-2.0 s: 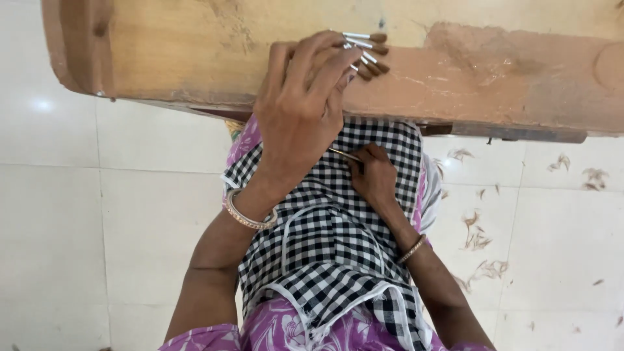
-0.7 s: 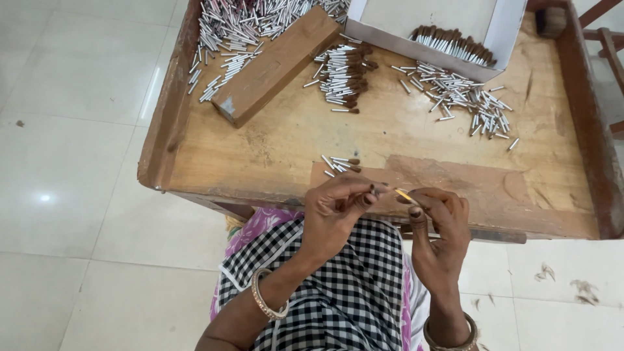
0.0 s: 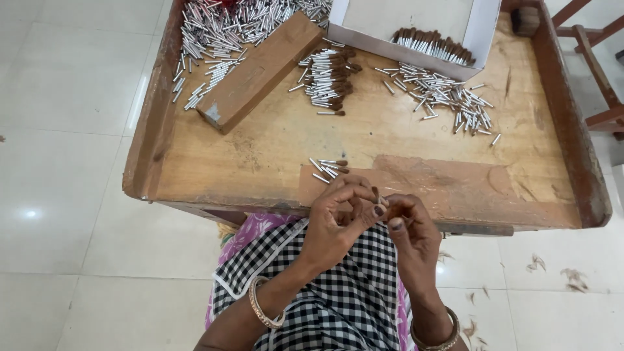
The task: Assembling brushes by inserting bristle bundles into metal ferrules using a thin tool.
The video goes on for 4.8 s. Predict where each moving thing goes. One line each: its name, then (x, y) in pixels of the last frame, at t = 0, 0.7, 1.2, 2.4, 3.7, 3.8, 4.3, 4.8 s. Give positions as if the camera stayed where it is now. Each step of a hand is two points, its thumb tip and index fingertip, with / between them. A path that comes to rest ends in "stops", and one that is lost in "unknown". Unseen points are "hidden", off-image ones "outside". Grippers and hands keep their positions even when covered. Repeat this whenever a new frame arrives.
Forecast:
thin yellow-tipped tool: (402, 212) (444, 212) (448, 87) (424, 178) (409, 193) (406, 185) (413, 200) (403, 200)
handful of silver ferrules: hidden hidden (449, 106) (408, 160) stops
silver ferrule with bristles: (377, 196) (383, 210) (345, 185) hidden hidden hidden hidden hidden
silver ferrule with bristles: hidden hidden hidden (385, 162) (367, 175) (355, 179) (327, 171) (327, 171)
silver ferrule with bristles: hidden hidden hidden hidden (383, 179) (383, 179) (383, 193) (365, 184)
left hand: (380, 210)/(378, 203) (378, 214)/(380, 207) (332, 189)/(334, 182) (391, 167)/(393, 162) (362, 187)/(371, 175) (336, 181)/(346, 171) (374, 185)/(378, 187) (371, 187)/(369, 184)
right hand: (396, 212)/(389, 201) (394, 207)/(388, 205) (452, 92)/(442, 79) (437, 184)/(427, 171) (401, 187)/(406, 189) (405, 188)/(405, 183) (395, 192)/(398, 183) (416, 206)/(402, 195)

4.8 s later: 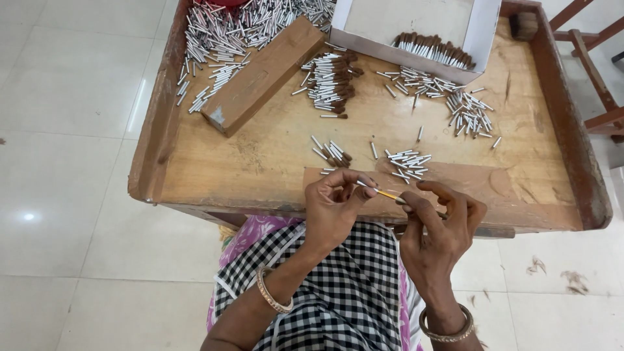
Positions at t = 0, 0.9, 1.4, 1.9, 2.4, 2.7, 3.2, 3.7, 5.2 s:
thin yellow-tipped tool: (405, 202) (406, 207) (374, 143) (403, 194) (394, 192) (447, 213) (409, 229) (358, 149) (419, 179)
small bunch of brush heads: (331, 153) (331, 153) (331, 153) (331, 153) (331, 153) (331, 153) (331, 153) (329, 157) (346, 170)
silver ferrule with bristles: (367, 186) (372, 190) (340, 185) (337, 185) (335, 184) (333, 184) (333, 184) (333, 184) hidden
silver ferrule with bristles: hidden hidden hidden (360, 175) (366, 178) (387, 208) (378, 196) (344, 189) hidden
left hand: (373, 188)/(371, 186) (372, 200)/(378, 200) (331, 188)/(336, 176) (365, 182)/(365, 179) (365, 184)/(369, 177) (377, 210)/(388, 201) (379, 207)/(385, 206) (306, 169)/(308, 118) (325, 164)/(340, 149)
right hand: (418, 207)/(404, 197) (396, 206)/(389, 193) (384, 160)/(386, 148) (414, 196)/(405, 188) (400, 195)/(397, 186) (398, 200)/(397, 198) (382, 210)/(386, 208) (363, 162)/(360, 143) (429, 189)/(424, 172)

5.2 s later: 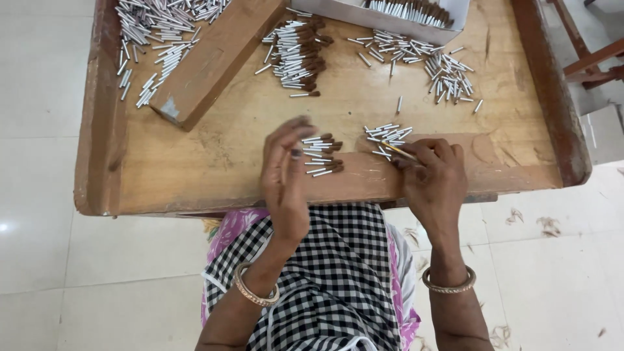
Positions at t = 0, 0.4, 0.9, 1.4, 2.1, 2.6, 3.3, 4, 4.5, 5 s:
thin yellow-tipped tool: (402, 152) (392, 175) (387, 170) (409, 181) (385, 216) (383, 163) (398, 173) (437, 189) (392, 184) (395, 183)
silver ferrule with bristles: hidden hidden (347, 156) (372, 170) (358, 177) hidden hidden hidden hidden hidden
silver ferrule with bristles: hidden hidden hidden hidden hidden hidden (360, 158) (383, 178) (351, 155) hidden
silver ferrule with bristles: hidden hidden hidden hidden hidden hidden hidden hidden (369, 168) (380, 180)
left hand: (298, 149)/(313, 130) (371, 170)/(382, 149) (353, 159)/(351, 157) (359, 181)/(367, 172) (357, 188)/(363, 180) (360, 172)/(360, 158) (367, 162)/(368, 156) (369, 194)/(383, 177) (348, 166)/(349, 153) (367, 182)/(377, 170)
right hand: (412, 161)/(406, 144) (410, 166)/(395, 155) (404, 175)/(392, 165) (382, 173)/(380, 163) (359, 195)/(364, 195) (399, 163)/(389, 150) (408, 177)/(396, 167) (393, 172)/(390, 171) (385, 181)/(382, 179) (401, 174)/(394, 160)

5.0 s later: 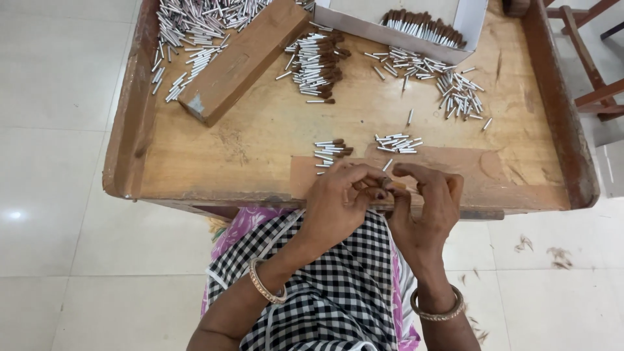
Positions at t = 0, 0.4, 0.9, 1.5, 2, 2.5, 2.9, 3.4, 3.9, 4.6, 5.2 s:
thin yellow-tipped tool: (400, 193) (402, 192) (422, 200) (404, 220) (388, 158) (401, 190) (397, 195) (437, 209) (389, 219) (418, 170) (412, 179)
silver ferrule with bristles: (386, 189) (362, 174) (388, 188) (374, 187) (347, 172) hidden hidden hidden hidden hidden hidden
silver ferrule with bristles: (387, 165) (387, 165) (387, 165) (387, 165) (381, 163) (359, 172) (365, 180) (381, 201) (367, 188) hidden hidden
silver ferrule with bristles: hidden hidden hidden hidden hidden hidden hidden hidden hidden (385, 172) (370, 160)
left hand: (373, 191)/(383, 179) (369, 178)/(367, 174) (372, 195)/(384, 183) (375, 199)/(381, 197) (343, 174)/(350, 156) (363, 175)/(362, 172) (373, 183)/(373, 181) (370, 202)/(381, 197) (368, 196)/(371, 200) (377, 169)/(381, 163) (377, 167)/(380, 158)
right hand: (406, 185)/(400, 170) (418, 200)/(404, 189) (397, 186)/(396, 177) (376, 199)/(381, 197) (390, 170)/(396, 164) (408, 196)/(406, 184) (406, 199)/(395, 189) (391, 192)/(389, 193) (372, 200)/(378, 201) (398, 171)/(397, 162) (419, 183)/(409, 174)

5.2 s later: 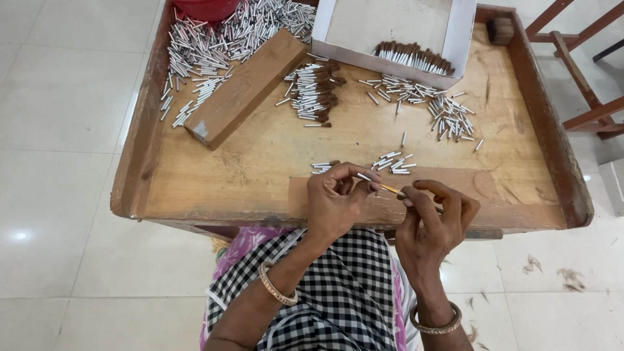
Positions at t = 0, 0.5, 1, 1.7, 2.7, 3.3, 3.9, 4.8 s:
thin yellow-tipped tool: (408, 197) (423, 199) (404, 195) (430, 216) (380, 183) (412, 184) (389, 197) (399, 220)
silver ferrule with bristles: (367, 178) (382, 178) (363, 179) (383, 202) (339, 186) hidden hidden hidden
left hand: (373, 185)/(376, 177) (387, 181)/(392, 175) (370, 183)/(370, 178) (375, 207)/(382, 200) (330, 187)/(333, 179) (378, 190)/(381, 184) (366, 186)/(370, 179) (370, 200)/(375, 199)
right hand: (414, 201)/(404, 192) (394, 188)/(397, 178) (411, 194)/(402, 189) (395, 201)/(394, 192) (386, 193)/(378, 177) (400, 186)/(401, 175) (398, 200)/(392, 193) (378, 207)/(377, 201)

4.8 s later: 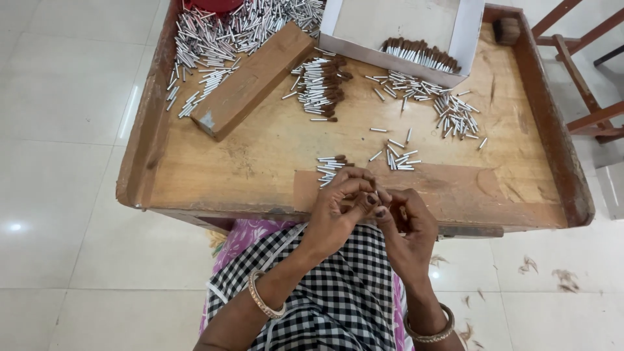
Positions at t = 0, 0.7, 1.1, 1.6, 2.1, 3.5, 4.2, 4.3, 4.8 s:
thin yellow-tipped tool: (405, 216) (379, 150) (394, 188) (398, 183) (416, 205) (395, 192) (436, 208) (427, 197) (390, 157)
silver ferrule with bristles: hidden hidden (350, 173) (363, 176) (367, 188) hidden hidden hidden hidden
silver ferrule with bristles: hidden hidden hidden hidden hidden (363, 180) (383, 195) (372, 184) (342, 180)
left hand: (376, 196)/(381, 195) (359, 178)/(354, 156) (355, 177)/(353, 172) (358, 184)/(361, 172) (370, 198)/(374, 193) (367, 183)/(366, 176) (373, 203)/(382, 193) (374, 198)/(377, 194) (327, 185)/(337, 173)
right hand: (384, 203)/(383, 197) (374, 162)/(370, 159) (403, 192)/(396, 181) (393, 191)/(390, 184) (397, 193)/(386, 182) (406, 198)/(395, 189) (393, 193)/(390, 191) (400, 196)/(391, 187) (392, 168)/(394, 157)

